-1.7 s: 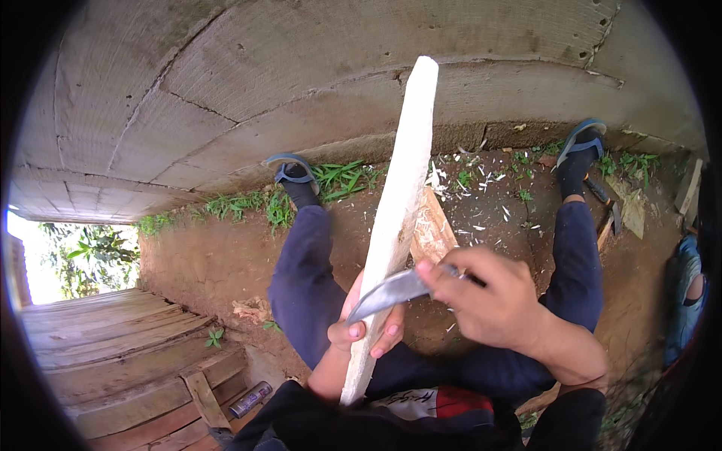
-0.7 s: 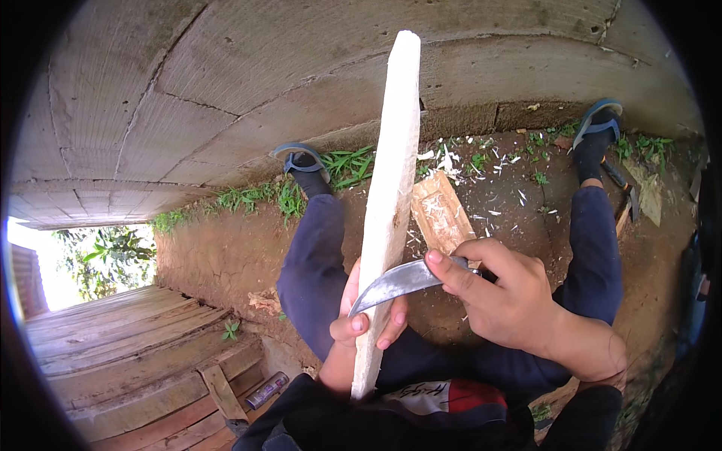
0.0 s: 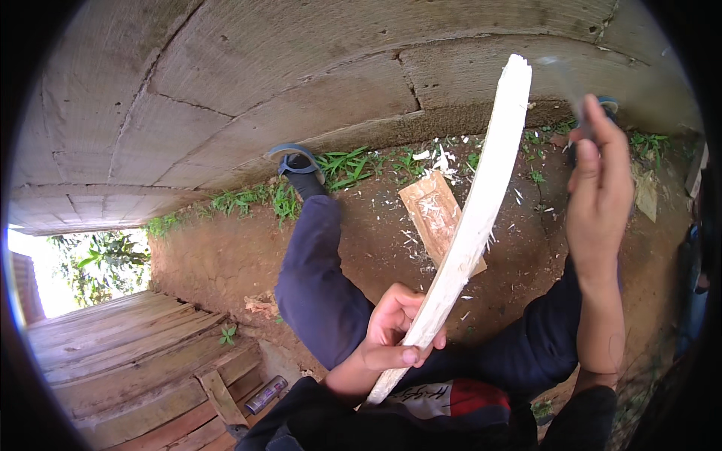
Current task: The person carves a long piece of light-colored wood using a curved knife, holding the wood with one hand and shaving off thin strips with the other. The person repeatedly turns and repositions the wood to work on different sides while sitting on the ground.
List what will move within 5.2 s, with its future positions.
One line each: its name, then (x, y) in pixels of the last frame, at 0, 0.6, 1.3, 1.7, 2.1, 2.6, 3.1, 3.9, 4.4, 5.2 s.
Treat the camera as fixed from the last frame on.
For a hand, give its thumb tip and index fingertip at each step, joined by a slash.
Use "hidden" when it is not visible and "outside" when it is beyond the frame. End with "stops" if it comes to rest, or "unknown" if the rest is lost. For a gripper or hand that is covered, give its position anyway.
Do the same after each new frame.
long light-colored wooden stick: (472, 237) (411, 228) (418, 229) (418, 230) (418, 230) (426, 230) (445, 239) (452, 253) (457, 254) (445, 248)
curved knife with wooden handle: (578, 104) (453, 252) (451, 250) (430, 257) (436, 255) (523, 201) (486, 225) (480, 239) (489, 241) (482, 231)
left hand: (405, 356)/(411, 294) (391, 324)/(393, 267) (410, 308)/(398, 261) (417, 303)/(399, 264) (418, 302)/(400, 264) (409, 321)/(406, 268) (428, 338)/(417, 283) (434, 344)/(423, 296) (408, 294)/(422, 296) (406, 295)/(419, 298)
right hand: (564, 161)/(564, 117) (472, 265)/(463, 206) (479, 263)/(460, 222) (477, 268)/(444, 243) (474, 267)/(454, 235) (527, 227)/(526, 211) (496, 243)/(517, 243) (503, 244)/(523, 244) (506, 259)/(521, 254) (503, 239)/(520, 240)

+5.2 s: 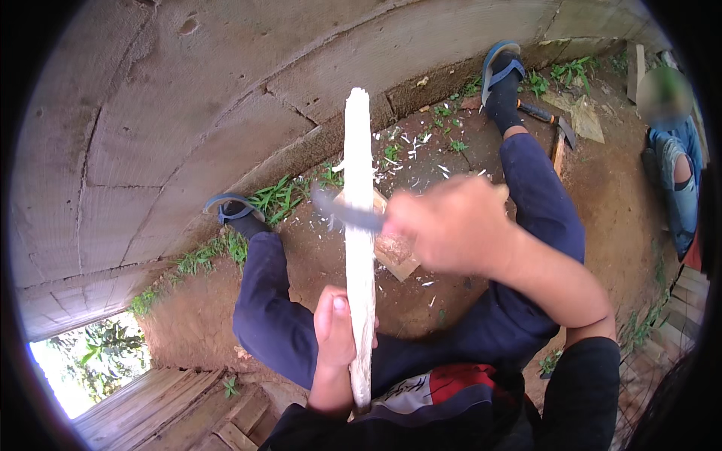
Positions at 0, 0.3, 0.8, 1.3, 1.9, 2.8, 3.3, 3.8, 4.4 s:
long light-colored wooden stick: (360, 246) (372, 243) (372, 244) (356, 239) (359, 245) (383, 252) (406, 288) (331, 297) (243, 381)
curved knife with wooden handle: (367, 220) (400, 158) (421, 138) (378, 200) (425, 124) (473, 122) (442, 69) (402, 65) (435, 66)
left hand: (334, 299)/(353, 299) (345, 295)/(362, 297) (344, 297)/(360, 299) (332, 296)/(351, 297) (335, 294)/(352, 295) (355, 280)/(341, 265) (438, 353)/(426, 344) (372, 337)/(326, 338) (213, 436)/(203, 435)
right hand: (388, 220)/(413, 215) (412, 171)/(429, 172) (431, 151)/(445, 163) (405, 236)/(421, 238) (415, 183)/(427, 182) (468, 144)/(470, 127) (442, 105)/(425, 81) (403, 102)/(377, 70) (440, 128)/(410, 96)

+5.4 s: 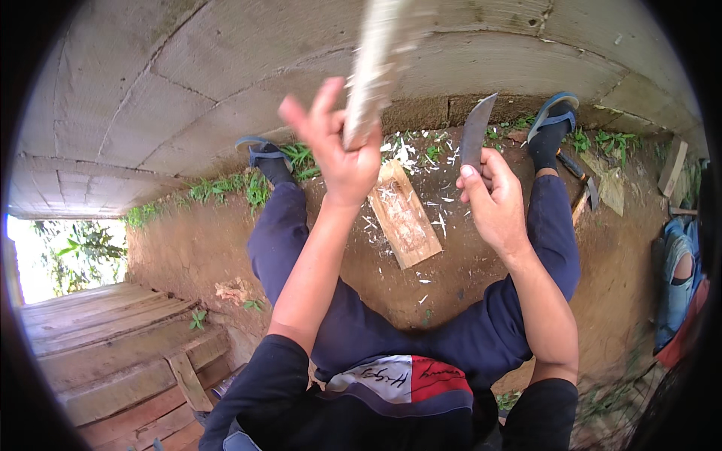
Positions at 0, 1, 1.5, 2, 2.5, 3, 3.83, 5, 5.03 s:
long light-colored wooden stick: (376, 62) (218, 129) (216, 129) (217, 132) (225, 138) (244, 133) (237, 151) (278, 216) (277, 219)
curved knife with wooden handle: (473, 147) (398, 258) (341, 323) (439, 167) (425, 188) (400, 206) (429, 175) (360, 215) (353, 215)
left hand: (375, 122)/(298, 89) (267, 114)/(255, 111) (267, 110)/(255, 110) (261, 119)/(240, 109) (258, 128)/(249, 116) (286, 141)/(281, 110) (266, 161)/(276, 122) (262, 244)/(265, 194) (261, 243)/(265, 194)
right hand: (464, 170)/(461, 161) (388, 282)/(395, 248) (348, 370)/(339, 345) (412, 200)/(431, 185) (406, 221)/(419, 207) (393, 231)/(405, 220) (402, 226)/(410, 227) (373, 254)/(382, 251) (367, 254)/(376, 251)

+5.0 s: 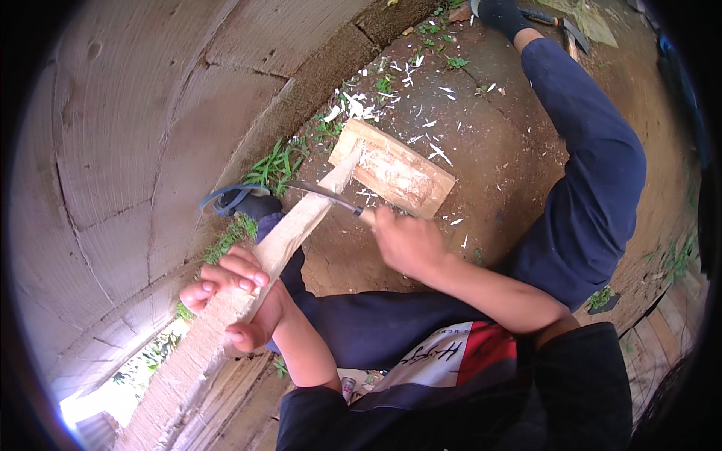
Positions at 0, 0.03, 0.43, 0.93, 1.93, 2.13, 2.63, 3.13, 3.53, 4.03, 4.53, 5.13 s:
long light-colored wooden stick: (231, 302) (232, 305) (239, 300) (242, 302) (229, 298) (227, 298) (221, 293) (224, 291) (222, 288) (203, 271) (206, 274) (217, 276)
curved knife with wooden handle: (344, 204) (336, 210) (322, 233) (327, 219) (327, 225) (325, 215) (346, 199) (321, 258) (342, 201) (341, 196) (323, 219) (333, 204)
left hand: (234, 340)/(205, 290) (232, 340)/(205, 290) (229, 338)/(212, 292) (249, 336)/(214, 289) unknown
right hand: (382, 235)/(390, 226) (375, 240)/(383, 231) (368, 241)/(376, 230) (366, 237)/(377, 226) (367, 242)/(381, 229) (369, 237)/(382, 227) (368, 232)/(381, 223) (362, 253)/(372, 237) (368, 234)/(387, 224) (371, 229)/(388, 223) (362, 249)/(377, 237) (363, 240)/(381, 229)

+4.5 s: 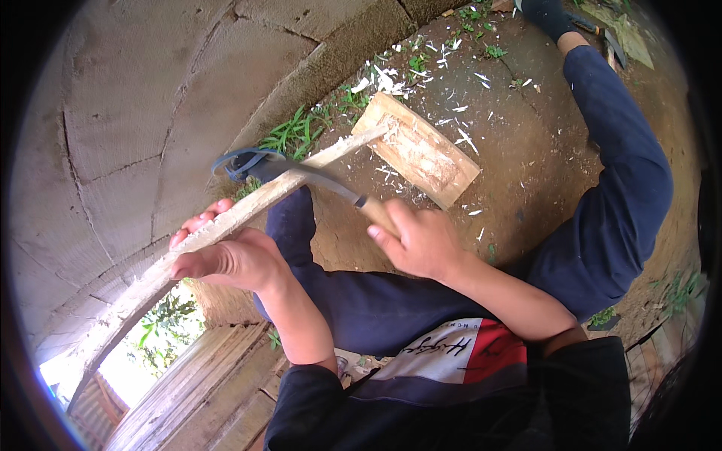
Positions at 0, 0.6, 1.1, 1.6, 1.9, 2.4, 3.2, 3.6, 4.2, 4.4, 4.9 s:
long light-colored wooden stick: (210, 235) (222, 238) (241, 231) (225, 219) (216, 195) (224, 186) (230, 192) (235, 186) (159, 212) (154, 238) (140, 246)
curved knife with wooden handle: (342, 191) (355, 175) (339, 196) (354, 181) (368, 145) (327, 104) (291, 153) (311, 164) (375, 132) (381, 142) (385, 139)
left hand: (176, 282)/(181, 229) (185, 300)/(182, 236) (195, 304)/(187, 234) (181, 274)/(150, 224) (164, 248)/(136, 212) (164, 247)/(152, 207) (174, 252)/(162, 223) (174, 249)/(163, 219) (145, 255)/(130, 219) (147, 265)/(134, 228) (143, 270)/(122, 220)
right hand: (380, 228)/(396, 217) (383, 218)/(402, 209) (380, 232)/(396, 225) (385, 211)/(404, 214) (407, 195)/(422, 193) (356, 154)/(377, 146) (360, 175)/(371, 149) (375, 195)/(385, 174) (434, 166)/(432, 141) (427, 164)/(433, 144) (431, 168)/(439, 138)

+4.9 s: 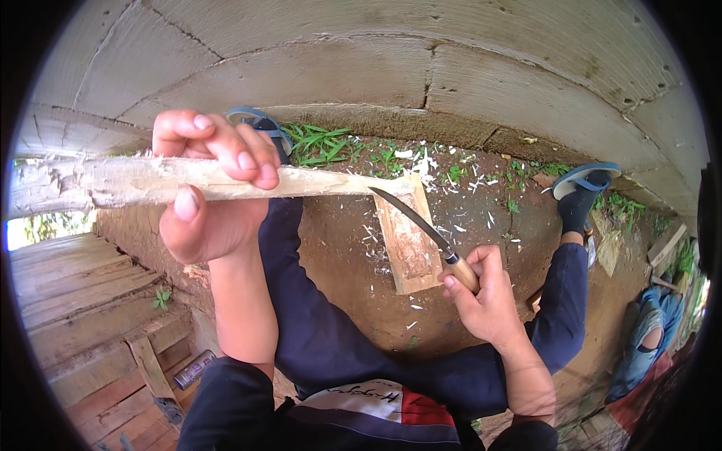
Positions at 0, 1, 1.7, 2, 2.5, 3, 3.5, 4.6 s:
long light-colored wooden stick: (197, 178) (201, 196) (203, 196) (203, 200) (169, 164) (198, 178) (172, 173) (177, 188)
curved knife with wooden handle: (431, 233) (425, 236) (423, 238) (424, 232) (435, 229) (421, 225) (438, 226) (416, 226)
left hand: (178, 212)/(194, 117) (182, 251)/(199, 146) (186, 269)/(204, 155) (185, 266)/(202, 159) (174, 192)/(194, 124) (171, 219)/(198, 133) (176, 203)/(197, 136) (183, 229)/(203, 148)
right hand: (451, 276)/(468, 260) (437, 269)/(458, 252) (436, 269)/(456, 249) (438, 254)/(458, 240) (446, 259)/(467, 242) (436, 247)/(456, 231) (449, 256)/(469, 240) (432, 257)/(452, 236)

